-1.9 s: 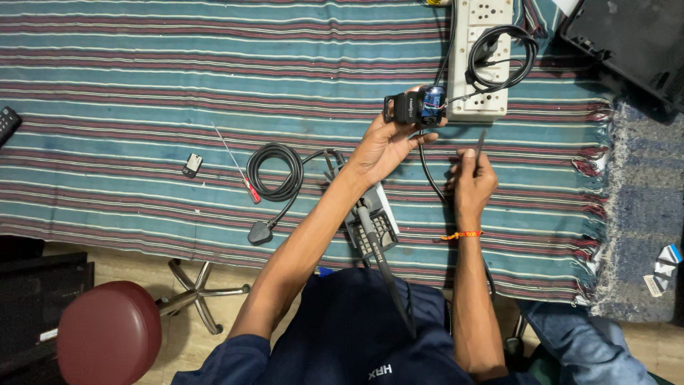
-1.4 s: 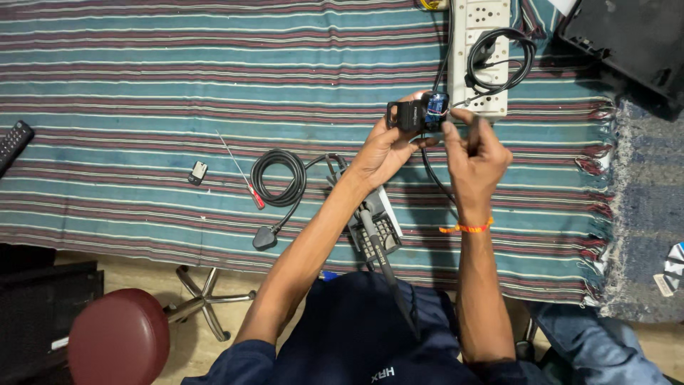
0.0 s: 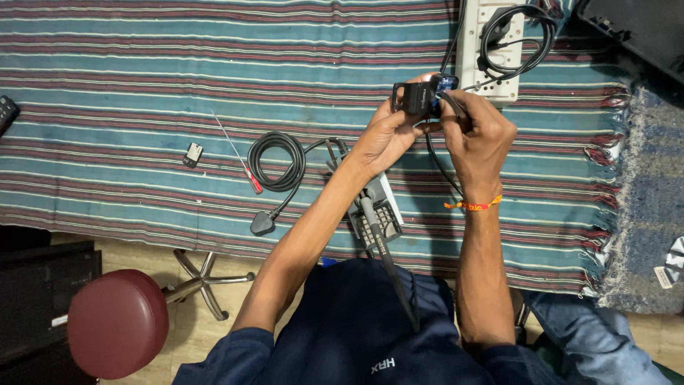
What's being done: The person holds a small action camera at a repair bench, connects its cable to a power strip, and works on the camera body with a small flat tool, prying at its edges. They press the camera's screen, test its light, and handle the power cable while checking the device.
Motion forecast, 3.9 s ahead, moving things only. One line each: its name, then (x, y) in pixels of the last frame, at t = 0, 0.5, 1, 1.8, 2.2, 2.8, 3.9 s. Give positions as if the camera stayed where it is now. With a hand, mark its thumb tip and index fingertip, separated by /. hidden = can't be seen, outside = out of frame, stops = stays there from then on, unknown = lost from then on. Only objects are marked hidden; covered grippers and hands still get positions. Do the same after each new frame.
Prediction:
flat metal tweezers: (455, 108) (454, 93) (481, 99) (472, 97) (474, 94) (474, 95) (485, 90)
right hand: (448, 104)/(451, 95) (445, 92)/(451, 95) (462, 98)/(462, 95) (449, 94)/(452, 91) (449, 94)/(453, 96) (451, 93)/(455, 95) (468, 93)/(465, 82)

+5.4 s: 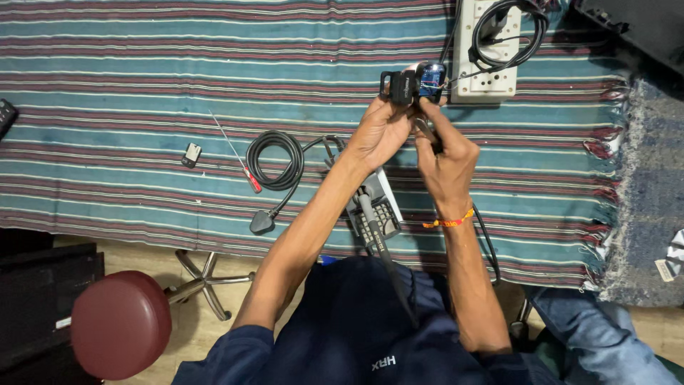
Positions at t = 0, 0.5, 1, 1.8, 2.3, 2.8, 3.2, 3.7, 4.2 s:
flat metal tweezers: (426, 132) (420, 125) (422, 111) (462, 100) (472, 102) (563, 17) (559, 22) (573, 39) hidden
left hand: (405, 96)/(414, 78) (403, 96)/(412, 67) (411, 103)/(420, 63) (411, 99)/(427, 69) stops
right hand: (423, 130)/(427, 99) (405, 125)/(427, 90) (396, 114)/(433, 74) (446, 88)/(450, 90) (455, 91)/(467, 77) (535, 28)/(542, 36) (529, 33)/(534, 42) (553, 30)/(556, 29) outside

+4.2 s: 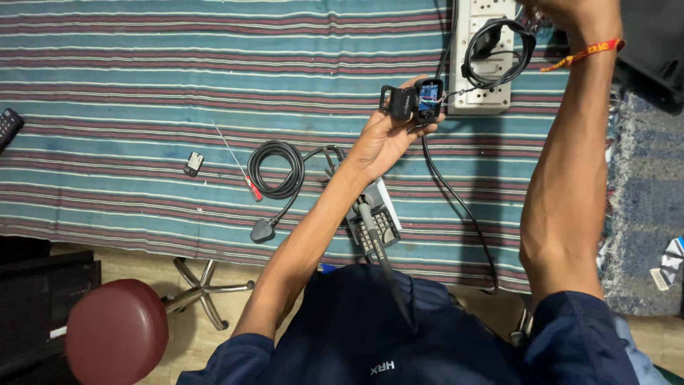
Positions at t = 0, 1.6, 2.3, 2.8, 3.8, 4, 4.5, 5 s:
flat metal tweezers: hidden hidden (500, 21) (509, 32) (531, 83) (535, 80) (529, 69) (516, 54)
coiled black camera power cable with plug: (499, 52) (499, 52) (495, 54) (513, 58) (524, 89) (524, 84) (520, 74) (511, 86)
right hand: outside outside (475, 55)/(507, 26) (488, 64)/(505, 41) (506, 87)/(512, 82) (507, 86)/(514, 83) (505, 74)/(506, 71) (497, 86)/(511, 63)

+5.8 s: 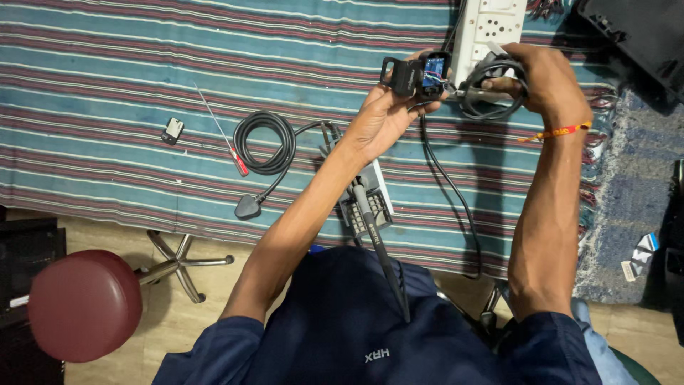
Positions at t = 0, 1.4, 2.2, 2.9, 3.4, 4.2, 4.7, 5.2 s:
flat metal tweezers: (499, 52) (586, 152) (496, 100) (498, 100) (497, 100) (498, 100) (496, 100) (509, 105)
coiled black camera power cable with plug: (494, 89) (509, 79) stops
right hand: (499, 82)/(503, 55) (624, 162)/(602, 146) (460, 92)/(474, 76) (460, 91)/(472, 74) (461, 91)/(472, 74) (462, 90)/(471, 75) (460, 91)/(469, 76) (477, 95)/(489, 81)

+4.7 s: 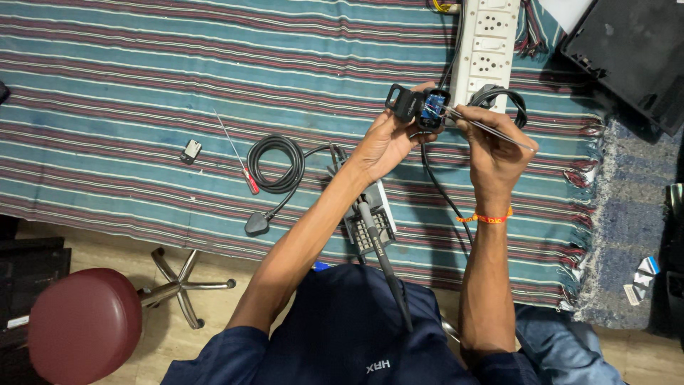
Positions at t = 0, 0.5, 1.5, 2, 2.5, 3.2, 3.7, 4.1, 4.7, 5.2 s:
flat metal tweezers: (491, 128) (502, 133) (505, 160) (488, 151) (484, 149) (486, 149) (493, 150) stops
right hand: (457, 120)/(465, 107) (473, 124)/(483, 112) (484, 151)/(494, 144) (467, 143)/(480, 133) (457, 137)/(468, 125) (461, 138)/(471, 129) (468, 138)/(480, 132) (472, 140)/(483, 134) (468, 133)/(477, 126) (470, 136)/(480, 132)

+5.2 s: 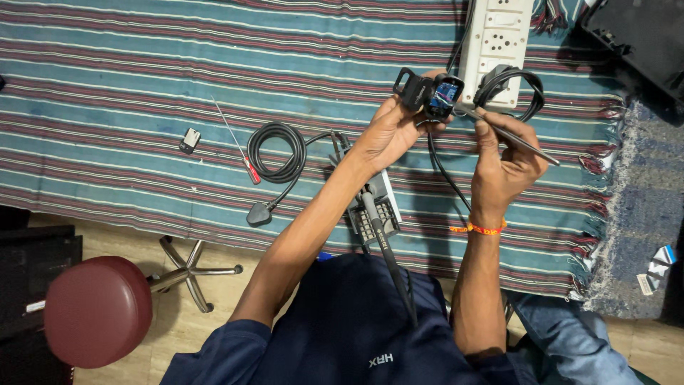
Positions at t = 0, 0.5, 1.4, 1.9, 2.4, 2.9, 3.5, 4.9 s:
flat metal tweezers: (508, 134) (480, 139) (471, 150) (502, 134) (506, 127) (542, 154) (572, 166) (476, 112)
left hand: (417, 96)/(440, 75) (414, 95)/(434, 73) (415, 96)/(434, 74) (416, 96)/(440, 75) (419, 97)/(440, 76) (416, 97)/(432, 81) (411, 93)/(425, 89) (411, 92)/(428, 84)
right hand: (480, 119)/(491, 115) (461, 127)/(473, 120) (452, 126)/(458, 123) (472, 118)/(482, 113) (480, 112)/(489, 110) (525, 136)/(529, 137) (570, 150)/(566, 150) (459, 103)/(462, 94)

